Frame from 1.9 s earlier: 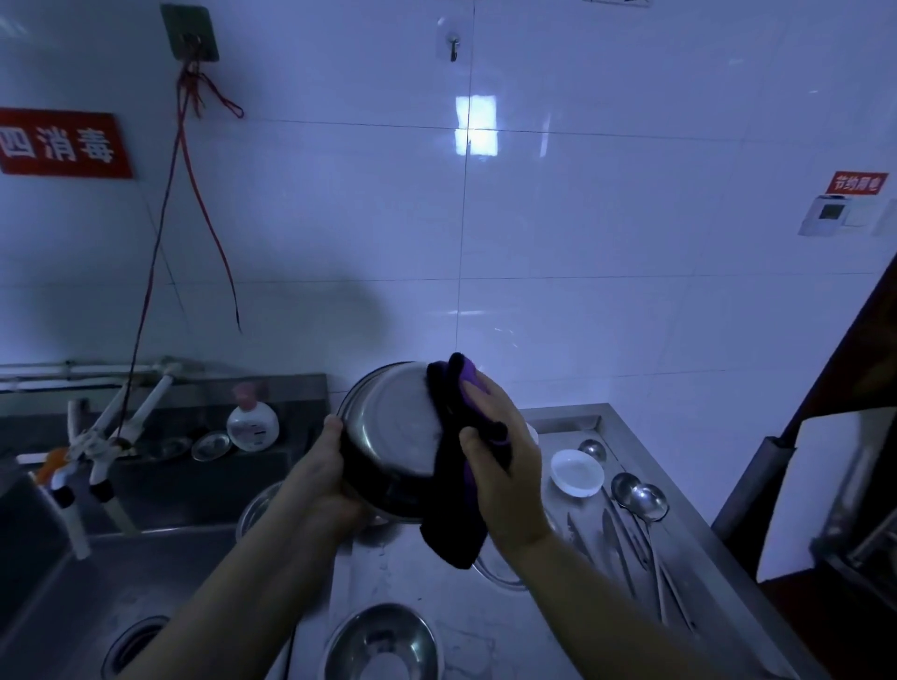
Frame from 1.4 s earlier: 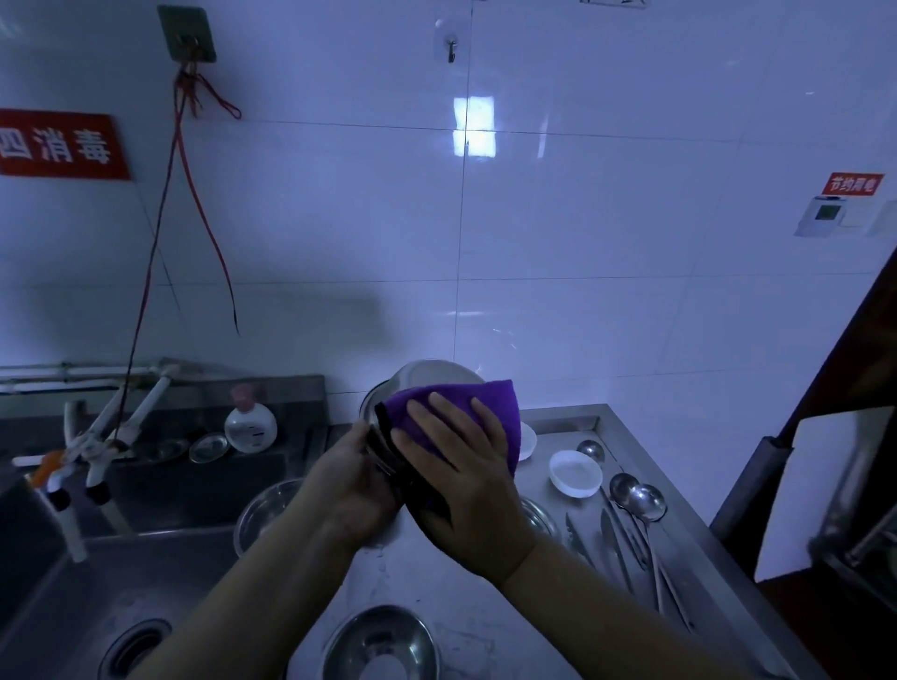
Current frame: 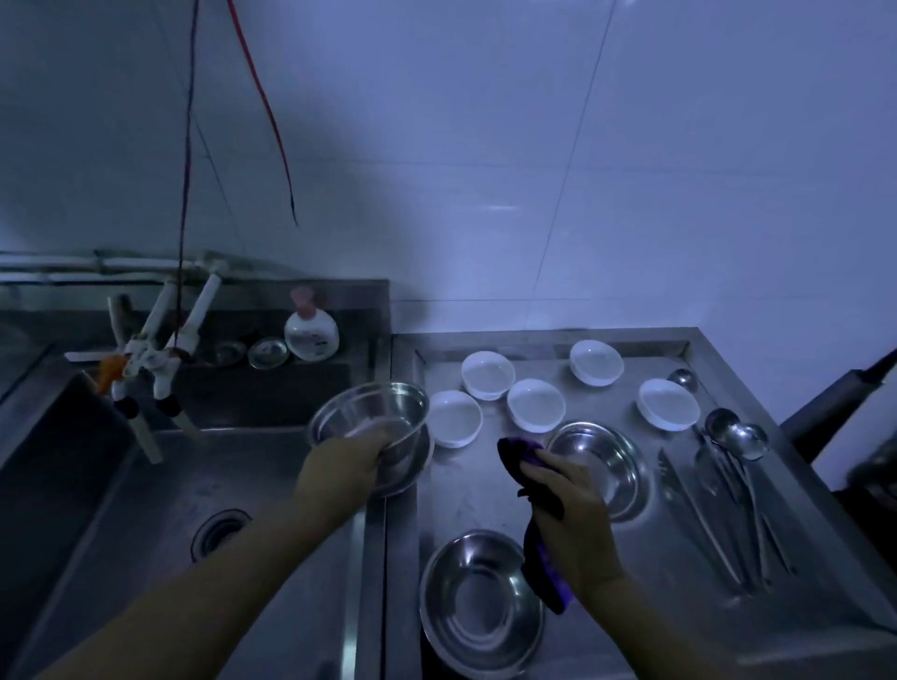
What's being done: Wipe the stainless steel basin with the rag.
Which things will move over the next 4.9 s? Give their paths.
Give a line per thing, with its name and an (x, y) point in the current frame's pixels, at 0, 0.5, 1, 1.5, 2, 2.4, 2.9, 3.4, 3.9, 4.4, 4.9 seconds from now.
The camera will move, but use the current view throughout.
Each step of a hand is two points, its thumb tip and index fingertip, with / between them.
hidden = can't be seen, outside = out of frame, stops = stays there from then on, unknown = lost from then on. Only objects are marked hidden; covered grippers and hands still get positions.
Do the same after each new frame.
stainless steel basin: (390, 425) (375, 441) stops
stainless steel basin: (481, 601) (481, 601) (481, 601) (481, 601) (481, 601) (481, 601) (481, 601) (481, 601) (481, 601) (479, 599) (496, 543)
purple rag: (553, 491) (537, 533) (495, 500) (501, 461) (590, 519) (657, 656) (650, 657) (643, 639) (607, 593) (564, 587) (591, 543)

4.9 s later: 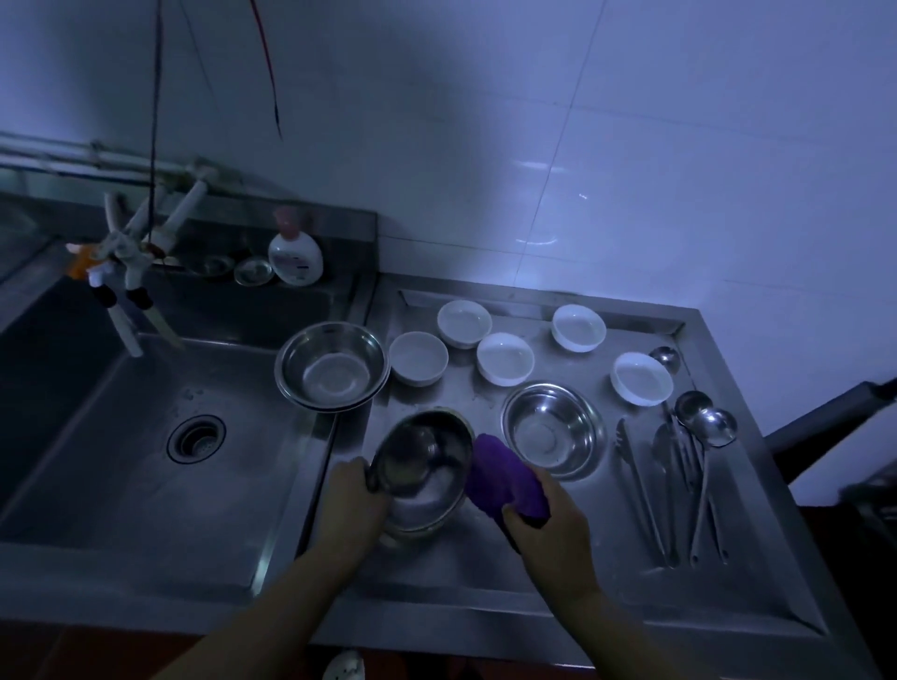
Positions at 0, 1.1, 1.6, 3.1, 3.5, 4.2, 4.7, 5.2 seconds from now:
stainless steel basin: (421, 470) (512, 285) (526, 289) (511, 283) (507, 351) (516, 344) (512, 319) (513, 369)
purple rag: (503, 480) (493, 325) (520, 334) (539, 326) (520, 380) (524, 374) (526, 366) (504, 342)
left hand: (376, 493)/(370, 499) (439, 301)/(462, 291) (460, 301)/(489, 281) (473, 349)/(472, 331) (432, 360)/(453, 354) (443, 359)/(478, 327) (452, 361)/(461, 311) (441, 365)/(495, 319)
right hand: (506, 510)/(516, 465) (450, 402)/(452, 334) (472, 413)/(467, 335) (482, 359)/(482, 349) (506, 431)/(499, 409) (503, 427)/(495, 403) (477, 406)/(469, 380) (519, 386)/(497, 363)

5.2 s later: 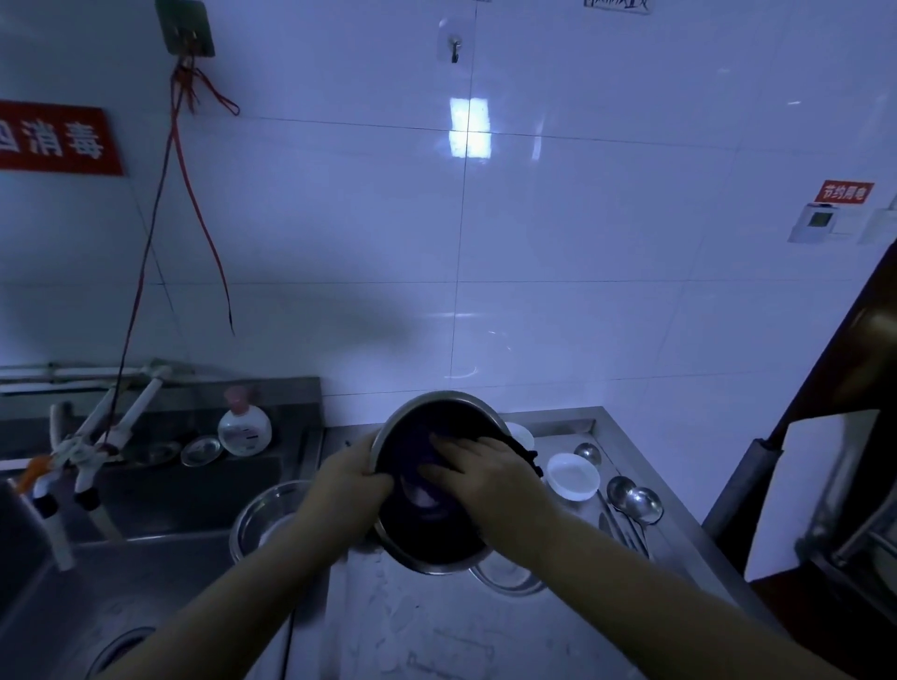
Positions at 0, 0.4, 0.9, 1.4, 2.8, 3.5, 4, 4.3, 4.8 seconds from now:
stainless steel basin: (442, 481) (433, 484) (420, 507) (433, 521) (444, 478) (430, 419) (440, 475) (433, 441) (422, 415)
purple rag: (428, 460) (428, 506) (451, 533) (479, 482) (512, 451) (468, 438) (448, 391) (489, 393) (485, 425)
left hand: (383, 487)/(414, 443) (375, 482)/(414, 442) (386, 477)/(388, 461) (409, 501)/(418, 509) (389, 450)/(421, 457) (362, 396)/(399, 405) (405, 405)/(432, 422) (373, 391)/(401, 413) (379, 390)/(427, 398)
right hand: (445, 491)/(426, 477) (451, 570)/(408, 540) (449, 561)/(438, 557) (480, 508)/(468, 461) (489, 470)/(501, 419) (484, 473)/(455, 451) (467, 438)/(433, 400) (501, 418)/(485, 371) (481, 467)/(472, 413)

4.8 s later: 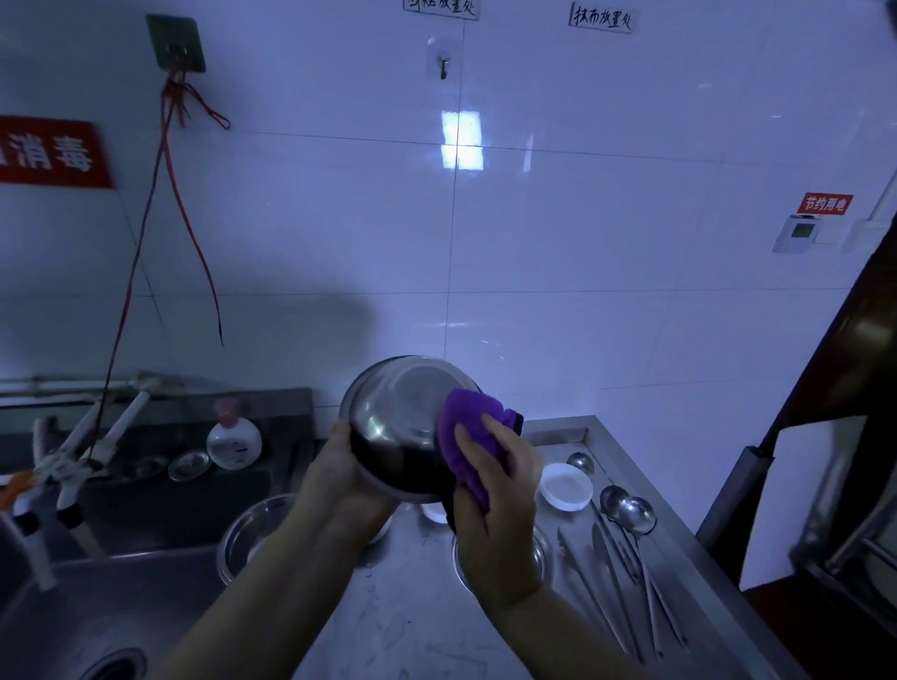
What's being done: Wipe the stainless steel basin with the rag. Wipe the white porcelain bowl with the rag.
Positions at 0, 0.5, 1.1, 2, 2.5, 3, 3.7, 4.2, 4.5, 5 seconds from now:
stainless steel basin: (411, 428) (413, 471) (403, 452) (279, 496) (273, 527) (277, 538) stops
purple rag: (472, 437) (426, 425) (459, 468) (370, 475) (396, 551) (396, 564) (465, 549) (534, 514) (539, 522) (493, 493)
white porcelain bowl: (435, 513) (435, 513) (435, 513) (435, 513) (435, 513) (435, 513) (435, 513) (443, 492) (442, 499) (444, 481)
left hand: (367, 403)/(415, 410) (392, 429)/(417, 436) (349, 437)/(374, 439) (255, 466)/(252, 482) (260, 555)/(276, 542) (253, 623)/(249, 595) (397, 519)/(397, 510) (439, 498)/(439, 509) (439, 516)/(428, 513) (431, 505)/(426, 483)
right hand: (469, 480)/(459, 425) (423, 467)/(410, 429) (445, 511)/(440, 488) (383, 484)/(366, 457) (409, 566)/(391, 534) (409, 584)/(390, 547) (474, 567)/(460, 533) (540, 527)/(528, 501) (550, 542)/(534, 507) (497, 500)/(487, 459)

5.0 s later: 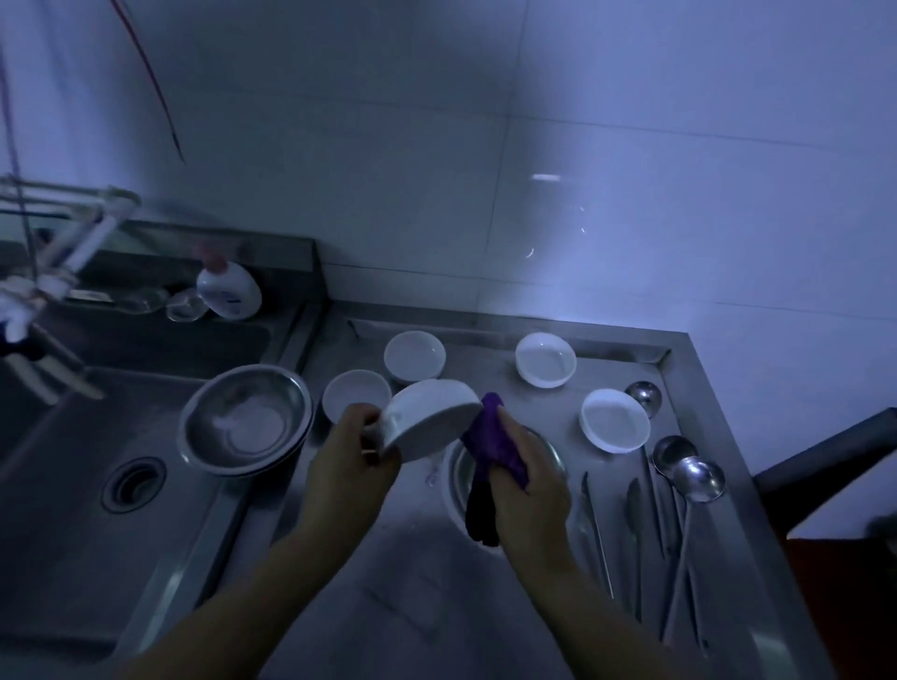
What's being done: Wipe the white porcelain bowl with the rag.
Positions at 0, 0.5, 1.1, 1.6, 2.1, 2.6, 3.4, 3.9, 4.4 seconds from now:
purple rag: (491, 456) (446, 528) (342, 561) (316, 609) (293, 577) (276, 572) (243, 662) (242, 671) (297, 618)
white porcelain bowl: (428, 418) (362, 469) (304, 514) (285, 574) (275, 526) (261, 494) (234, 616) (256, 598) (248, 590)
left hand: (397, 450)/(390, 424) (338, 521)/(332, 451) (261, 501)/(275, 533) (272, 518)/(292, 537) (217, 498)/(222, 478) (205, 543)/(210, 456) (211, 555)/(250, 566) (176, 626)/(223, 524) (196, 661)/(207, 548)
right hand: (495, 463)/(494, 407) (444, 510)/(446, 464) (309, 648)/(304, 565) (326, 649)/(287, 643) (219, 608)/(219, 577) (195, 607)/(207, 578) outside outside/(176, 657) (221, 664)/(206, 638)

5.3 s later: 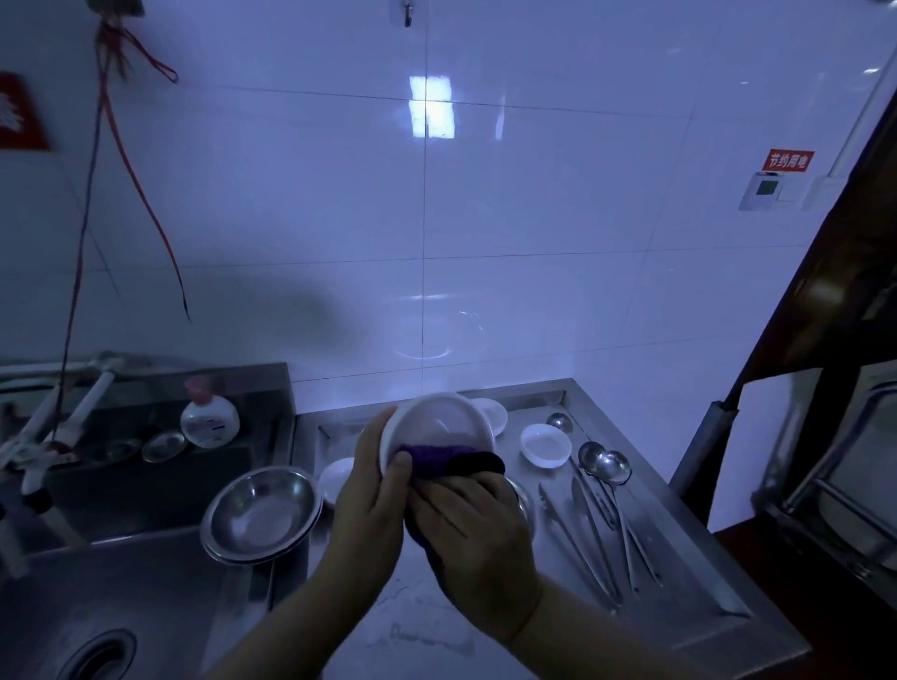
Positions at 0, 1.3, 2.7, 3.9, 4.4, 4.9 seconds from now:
purple rag: (446, 463) (429, 462) (465, 473) (482, 480) (512, 450) (503, 447)
white porcelain bowl: (436, 437) (399, 533) (423, 449) (453, 497) (466, 459) (480, 462)
left hand: (406, 445)/(406, 408) (400, 457)/(415, 451) (398, 418)/(395, 393) (443, 526)/(457, 505) (451, 488)/(478, 470) (474, 495)/(503, 463)
right hand: (399, 509)/(395, 484) (431, 513)/(391, 512) (446, 504)/(439, 470) (467, 558)/(459, 522) (495, 475)/(517, 410) (507, 405)/(479, 389)

